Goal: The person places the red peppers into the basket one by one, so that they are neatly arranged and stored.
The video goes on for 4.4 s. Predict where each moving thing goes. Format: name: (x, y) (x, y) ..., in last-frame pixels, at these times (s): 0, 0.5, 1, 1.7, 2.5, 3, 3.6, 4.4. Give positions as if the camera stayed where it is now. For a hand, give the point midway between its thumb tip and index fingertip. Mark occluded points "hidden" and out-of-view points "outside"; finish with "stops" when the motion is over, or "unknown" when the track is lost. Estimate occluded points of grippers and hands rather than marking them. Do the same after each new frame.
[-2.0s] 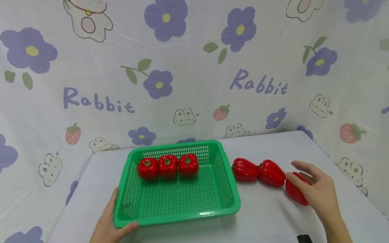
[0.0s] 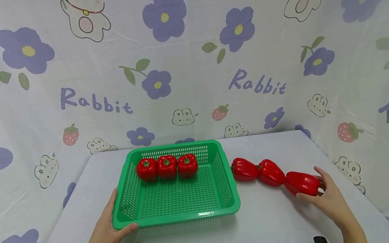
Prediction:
red bell pepper: (302, 184) (298, 184) (297, 183) (299, 182) (297, 179) (292, 178) (277, 179) (210, 187)
right hand: (298, 174) (294, 173) (292, 173) (294, 171) (293, 169) (287, 168) (273, 169) (211, 176)

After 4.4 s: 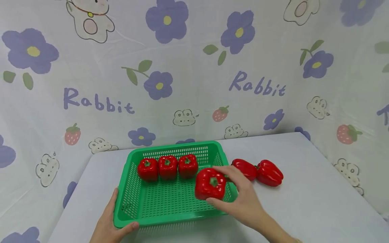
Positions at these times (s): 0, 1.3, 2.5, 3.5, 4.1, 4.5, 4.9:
red bell pepper: (210, 185) (150, 192) (147, 191) (143, 189) (146, 191) stops
right hand: (211, 176) (159, 183) (159, 182) (159, 182) (159, 181) (161, 174) (185, 159)

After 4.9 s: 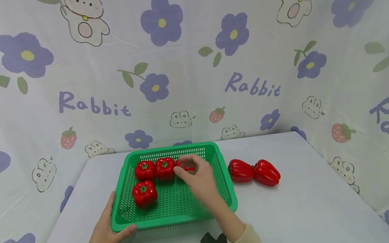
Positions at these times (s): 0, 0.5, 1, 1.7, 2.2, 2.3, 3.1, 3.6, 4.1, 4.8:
red bell pepper: (267, 173) (267, 173) (267, 173) (267, 173) (266, 171) (266, 171) (267, 161) (261, 156) (255, 155) (244, 157)
right hand: (182, 160) (235, 155) (259, 160) (260, 161) (258, 163) (258, 163) (263, 154) (260, 149) (256, 149) (245, 153)

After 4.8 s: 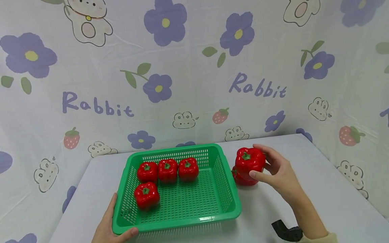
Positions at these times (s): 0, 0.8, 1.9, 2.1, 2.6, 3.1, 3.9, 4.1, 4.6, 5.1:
red bell pepper: (250, 163) (231, 172) (202, 187) (189, 189) (174, 188) (171, 191) stops
right hand: (249, 155) (233, 163) (207, 175) (196, 178) (181, 179) (178, 183) (179, 183) (179, 183) (178, 182) (179, 177)

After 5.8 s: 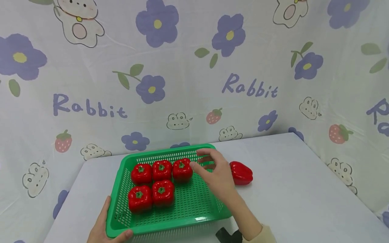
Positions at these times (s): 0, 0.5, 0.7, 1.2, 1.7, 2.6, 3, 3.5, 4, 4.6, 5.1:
red bell pepper: (241, 173) (241, 173) (241, 173) (241, 173) (241, 173) (238, 171) (240, 171) (244, 165) (242, 158) (220, 165) (199, 178)
right hand: (197, 154) (234, 150) (238, 153) (237, 160) (236, 163) (235, 165) (237, 163) (242, 157) (242, 150) (223, 156) (203, 168)

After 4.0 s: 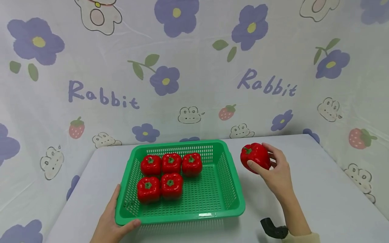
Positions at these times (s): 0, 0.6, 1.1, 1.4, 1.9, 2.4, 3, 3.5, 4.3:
red bell pepper: (255, 158) (232, 163) (210, 176) (208, 177) (203, 177) (195, 181) (194, 183) stops
right hand: (254, 150) (234, 154) (214, 165) (212, 165) (207, 166) (200, 170) (199, 174) stops

